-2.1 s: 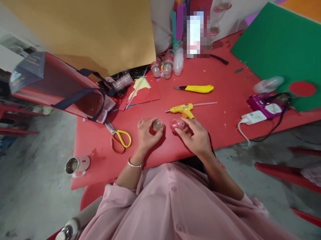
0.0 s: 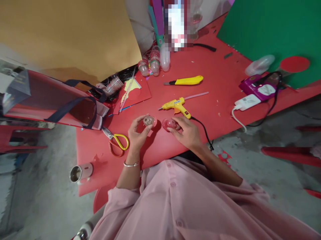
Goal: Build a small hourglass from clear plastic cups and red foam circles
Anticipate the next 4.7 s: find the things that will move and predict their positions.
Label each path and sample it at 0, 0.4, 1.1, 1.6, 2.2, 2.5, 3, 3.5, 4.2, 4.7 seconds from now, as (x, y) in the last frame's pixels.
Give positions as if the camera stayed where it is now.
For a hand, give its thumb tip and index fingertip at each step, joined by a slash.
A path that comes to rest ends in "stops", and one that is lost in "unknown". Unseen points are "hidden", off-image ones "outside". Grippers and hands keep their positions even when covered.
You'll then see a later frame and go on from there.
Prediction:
clear plastic cup with sand and red foam base: (149, 121) (154, 123) (154, 125) stops
empty clear plastic cup with red foam base: (170, 124) (170, 124) (167, 124) (167, 124) (168, 124) (168, 124) (168, 125) (155, 128) (128, 119) (127, 118)
left hand: (152, 125)/(146, 117) (155, 128)/(151, 119) (156, 129)/(156, 124) (155, 129)/(156, 124) (155, 127)/(155, 121) (156, 128)/(152, 117) (161, 134)/(150, 117) (160, 137)/(151, 120) (130, 122)/(123, 117) (132, 120)/(123, 116)
right hand: (169, 128)/(171, 119) (169, 128)/(171, 119) (169, 127)/(171, 118) (169, 127)/(171, 119) (170, 127)/(171, 118) (170, 127)/(171, 119) (168, 127)/(170, 119) (157, 130)/(158, 124) (151, 130)/(152, 119) (153, 129)/(153, 123)

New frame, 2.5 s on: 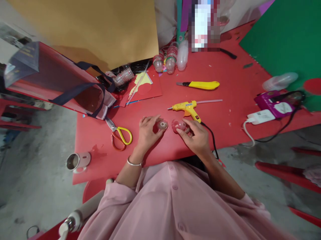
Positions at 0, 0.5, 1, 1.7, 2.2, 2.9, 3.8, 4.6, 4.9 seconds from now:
clear plastic cup with sand and red foam base: (162, 125) (162, 124) (162, 124) (161, 124) (162, 126) (158, 119) (158, 123) (160, 123) (161, 124)
empty clear plastic cup with red foam base: (178, 126) (179, 127) (166, 128) (138, 114) (137, 113) (131, 114) (131, 116) (139, 119) (138, 118)
left hand: (164, 128)/(162, 116) (170, 135)/(161, 116) (169, 138)/(162, 119) (140, 117)/(132, 111) (142, 116)/(133, 110) (137, 118)/(130, 111) (139, 120)/(130, 111) (146, 124)/(140, 114) (146, 121)/(139, 113)
right hand: (179, 129)/(182, 121) (179, 129)/(181, 121) (168, 131)/(168, 124) (158, 129)/(161, 118) (161, 129)/(161, 122) (164, 121)/(157, 113) (165, 125)/(159, 119) (169, 126)/(159, 121) (170, 127)/(160, 123)

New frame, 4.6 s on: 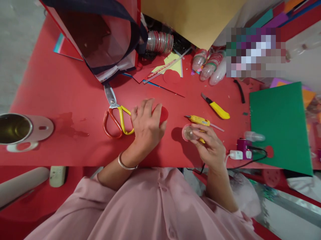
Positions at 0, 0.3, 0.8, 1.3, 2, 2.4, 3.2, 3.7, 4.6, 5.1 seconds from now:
clear plastic cup with sand and red foam base: (189, 133) (189, 135) (190, 136) (188, 136) (188, 137) (187, 136) (185, 134) (185, 134) (192, 135) (184, 129)
empty clear plastic cup with red foam base: (163, 114) (161, 111) (208, 111) stops
left hand: (165, 122)/(165, 108) (165, 118)/(162, 104) (185, 129)/(180, 132) (185, 132)/(178, 133) (185, 132)/(180, 134) (184, 133)/(179, 134) (183, 132)/(178, 135) (183, 133)/(178, 134) (191, 146)/(191, 126) (185, 135)/(187, 125)
right hand: (192, 139)/(191, 132) (192, 141)/(191, 135) (192, 143)/(193, 136) (186, 142)/(191, 136) (187, 142)/(192, 137) (187, 141)/(192, 136) (185, 140)/(190, 134) (186, 140)/(190, 135) (196, 143)/(200, 136) (186, 169)/(188, 172)

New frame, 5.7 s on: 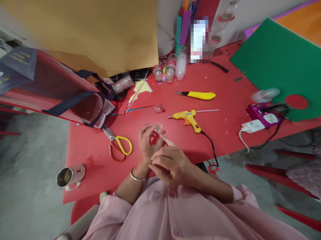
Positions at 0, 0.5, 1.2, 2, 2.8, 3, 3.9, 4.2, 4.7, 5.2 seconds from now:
clear plastic cup with sand and red foam base: (157, 130) (165, 134) (166, 140) (167, 142) (165, 142) (166, 142) (167, 144) (167, 142) (166, 136) (164, 132)
left hand: (161, 135)/(155, 128) (167, 139)/(162, 126) (167, 146)/(166, 130) (169, 149)/(170, 135) (171, 149)/(170, 134) (172, 149)/(170, 134) (172, 153)/(172, 136) (171, 150)/(171, 134) (168, 144)/(164, 129) (167, 140)/(161, 126)
right hand: (154, 164)/(155, 168) (158, 161)/(166, 162) (161, 163)/(169, 157) (163, 163)/(172, 158) (164, 161)/(173, 158) (165, 162)/(174, 160) (168, 159)/(176, 160) (168, 165)/(177, 168) (192, 129)/(192, 125) (182, 123)/(195, 118)

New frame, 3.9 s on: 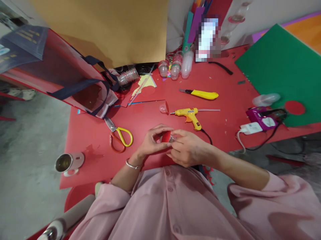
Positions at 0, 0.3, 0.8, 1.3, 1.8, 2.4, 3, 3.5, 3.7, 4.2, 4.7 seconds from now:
clear plastic cup with sand and red foam base: (169, 137) (168, 136) (167, 129) (166, 126) (167, 127) (168, 128) (167, 130) (167, 130) (167, 130) (169, 132) (170, 131)
yellow hot glue gun: (189, 115) (189, 115) (189, 115) (188, 114) (194, 114) (193, 119) (201, 114) (196, 116) stops
left hand: (172, 146)/(174, 130) (172, 144)/(172, 129) (170, 138)/(167, 123) (168, 134)/(163, 120) (170, 135)/(163, 121) (171, 137)/(164, 124) (172, 136)/(165, 126) (171, 136)/(166, 126) (172, 136)/(166, 126) (171, 137)/(170, 127) (173, 139)/(172, 131)
right hand: (169, 152)/(176, 154) (169, 156)/(177, 160) (193, 125)/(194, 122) (184, 120)/(196, 116) (192, 121)/(198, 124) (185, 127)/(198, 124) (187, 125)/(200, 123) (196, 121)/(196, 122) (202, 122)/(207, 116) (173, 128)/(171, 128) (173, 127)/(173, 130)

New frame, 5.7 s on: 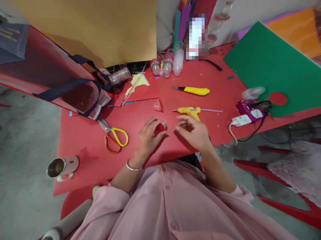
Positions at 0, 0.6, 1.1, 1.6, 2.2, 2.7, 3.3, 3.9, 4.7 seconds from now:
yellow hot glue gun: (191, 112) (191, 113) (198, 111) (194, 111) (182, 108) (182, 109) (193, 110) (197, 118) (192, 121)
left hand: (166, 132)/(160, 121) (168, 133)/(160, 122) (168, 134)/(161, 124) (168, 134)/(162, 126) (170, 138)/(171, 124) (171, 137)/(171, 126) (171, 137)/(168, 126) stops
right hand: (177, 126)/(176, 119) (192, 121)/(197, 117) (197, 123)/(199, 115) (183, 124)/(197, 121) (175, 123)/(180, 121) (178, 125)/(181, 117) (192, 123)/(195, 118) (190, 126)/(201, 124) (193, 128)/(197, 121)

